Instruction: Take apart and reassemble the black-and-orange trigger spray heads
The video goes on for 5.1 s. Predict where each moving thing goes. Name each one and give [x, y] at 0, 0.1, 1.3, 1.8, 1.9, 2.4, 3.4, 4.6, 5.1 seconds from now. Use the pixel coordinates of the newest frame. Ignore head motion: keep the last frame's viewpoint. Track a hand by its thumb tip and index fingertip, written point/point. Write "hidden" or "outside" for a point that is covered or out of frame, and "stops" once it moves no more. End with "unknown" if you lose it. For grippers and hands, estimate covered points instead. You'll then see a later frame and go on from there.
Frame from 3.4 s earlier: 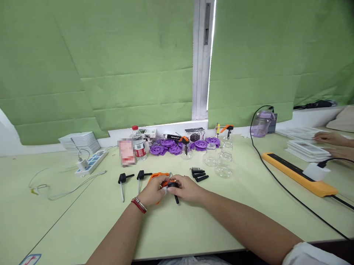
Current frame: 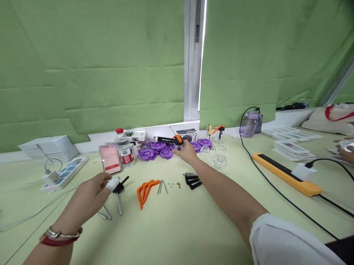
black spray head with metal rod: [178, 140] [174, 141] [157, 204] [157, 203] [157, 203] [157, 204] [152, 202] stops
clear plastic bottle: [181, 152] [177, 153] [161, 245] [160, 241] [160, 242] [159, 243] [156, 240] [178, 203] [176, 199]
orange trigger lever: [179, 138] [174, 138] [174, 206] [173, 206] [173, 207] [173, 207] [169, 201] [157, 185] [152, 185]
black plastic pump tube: hidden hidden [158, 230] [158, 228] [158, 229] [157, 230] [155, 228] [174, 197] [174, 194]
left hand: [123, 181]/[119, 175] [136, 180]/[131, 168] [163, 193]/[166, 193] [162, 192]/[166, 193] [163, 192]/[165, 193] [163, 192]/[166, 194] [157, 191]/[162, 189] [153, 185]/[157, 192] [150, 187]/[154, 195]
right hand: [173, 151]/[179, 145] [170, 155]/[177, 148] [180, 181]/[184, 190] [181, 182]/[184, 189] [181, 185]/[183, 189] [181, 186]/[184, 189] [183, 188]/[183, 190] [183, 190]/[178, 189] [184, 188]/[177, 184]

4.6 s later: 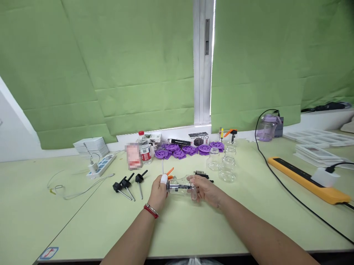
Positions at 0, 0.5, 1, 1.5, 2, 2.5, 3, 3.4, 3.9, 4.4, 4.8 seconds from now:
black spray head with metal rod: [166, 184] [166, 184] [166, 187] [164, 185] [164, 185] [166, 187] [159, 182] [161, 182] [164, 183] [170, 186] [174, 183]
clear plastic bottle: [186, 188] [185, 185] [186, 187] [184, 186] [183, 182] [186, 187] [186, 181] [251, 171] [244, 170] [248, 170] [248, 170]
orange trigger lever: [170, 172] [167, 171] [168, 173] [167, 171] [165, 171] [168, 173] [161, 169] [162, 169] [166, 170] [173, 172] [176, 174]
black plastic pump tube: [184, 187] [183, 184] [184, 187] [182, 184] [181, 183] [184, 186] [176, 177] [176, 178] [180, 181] [186, 187] [191, 184]
left hand: [167, 174]/[170, 181] [164, 175]/[167, 182] [165, 175]/[171, 181] [165, 175]/[169, 183] [162, 175]/[166, 183] [164, 177]/[166, 184] [160, 173]/[162, 180] [161, 175]/[162, 179] [165, 176]/[165, 182] [171, 177]/[171, 184] [171, 182]/[167, 170]
right hand: [191, 180]/[187, 180] [192, 178]/[187, 176] [194, 197]/[187, 175] [189, 196]/[185, 175] [192, 185]/[188, 167] [193, 178]/[186, 173] [197, 188]/[183, 186] [243, 181]/[258, 170] [239, 177]/[253, 168] [224, 184]/[223, 168] [195, 187]/[188, 183]

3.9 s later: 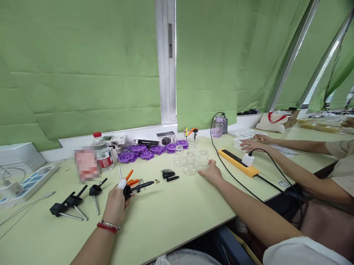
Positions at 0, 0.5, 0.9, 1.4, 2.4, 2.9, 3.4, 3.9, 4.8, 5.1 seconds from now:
black spray head with metal rod: [127, 191] [134, 193] [138, 188] [143, 189] stops
orange trigger lever: [129, 175] [137, 177] [140, 179] [145, 208] [149, 205] stops
black plastic pump tube: [145, 185] [150, 190] [154, 186] [155, 189] stops
left hand: [128, 182]/[128, 189] [134, 183]/[136, 190] [134, 188]/[130, 175] [147, 189]/[147, 189] [143, 193]/[141, 200] stops
right hand: [199, 170]/[209, 161] [186, 178]/[185, 164] [161, 187]/[154, 185] [158, 189]/[154, 191] [156, 190]/[152, 187] [156, 190]/[152, 188] [157, 192]/[152, 187] [157, 191]/[152, 186] [157, 191]/[152, 185] [157, 191]/[153, 188]

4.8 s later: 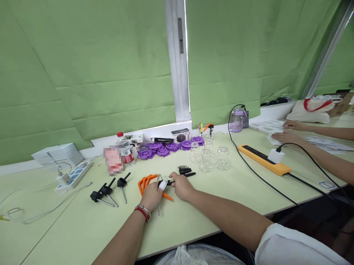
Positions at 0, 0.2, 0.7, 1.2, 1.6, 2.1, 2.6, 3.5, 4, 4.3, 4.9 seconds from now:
black plastic pump tube: [171, 183] [171, 183] [171, 181] [176, 178] [178, 176] stops
left hand: [161, 185]/[160, 191] [161, 186]/[160, 192] [161, 186]/[160, 192] [164, 183]/[159, 192] [166, 184]/[159, 192] [165, 184]/[159, 192] [165, 184]/[159, 192] [166, 184]/[160, 192] [167, 184]/[160, 192] [166, 184]/[159, 192] [169, 188]/[170, 181]
right hand: [174, 185]/[170, 179] [175, 185]/[170, 182] [176, 185]/[171, 180] [183, 179]/[181, 179] [190, 167]/[188, 167] [192, 168]/[186, 167] [192, 164]/[188, 165] [179, 172]/[178, 164] [177, 173]/[178, 164] [176, 171]/[177, 163] [169, 184]/[169, 188]

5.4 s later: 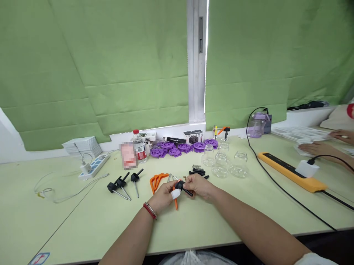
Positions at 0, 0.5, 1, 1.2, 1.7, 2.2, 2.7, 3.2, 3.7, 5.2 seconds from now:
black spray head with metal rod: [180, 185] [186, 207] [186, 206] [184, 203] [185, 169] [186, 174] [174, 188] [91, 196] hidden [105, 191]
orange trigger lever: [176, 202] [173, 218] [173, 218] [172, 215] [160, 180] [149, 178] [149, 182] stops
thin metal pin: [185, 181] [182, 184] [170, 179] [170, 180] stops
left hand: [182, 190]/[185, 186] [187, 213]/[190, 212] [187, 216]/[192, 211] [185, 210]/[190, 207] [162, 175]/[163, 171] [148, 182]/[149, 182] [183, 187]/[182, 177] [106, 192]/[98, 184] unknown
right hand: [181, 185]/[187, 186] [177, 178]/[181, 180] [173, 183]/[170, 186] [172, 181]/[170, 183] [186, 169]/[187, 169] [184, 175]/[187, 173] [179, 194]/[174, 183] [180, 193]/[172, 185] [199, 182]/[196, 173] unknown

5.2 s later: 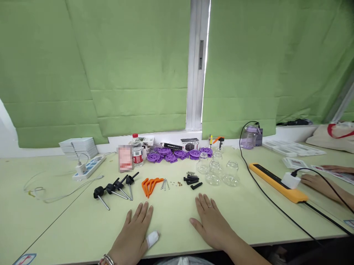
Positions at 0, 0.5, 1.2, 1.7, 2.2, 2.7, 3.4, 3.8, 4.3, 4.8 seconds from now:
black spray head with metal rod: [129, 180] [129, 180] [134, 178] [148, 168] [151, 173] [156, 175] [162, 188] [163, 190] stops
small brass nozzle tip: [181, 185] [181, 185] [181, 185] [181, 185] [181, 184] [184, 174] [183, 182] [185, 189] stops

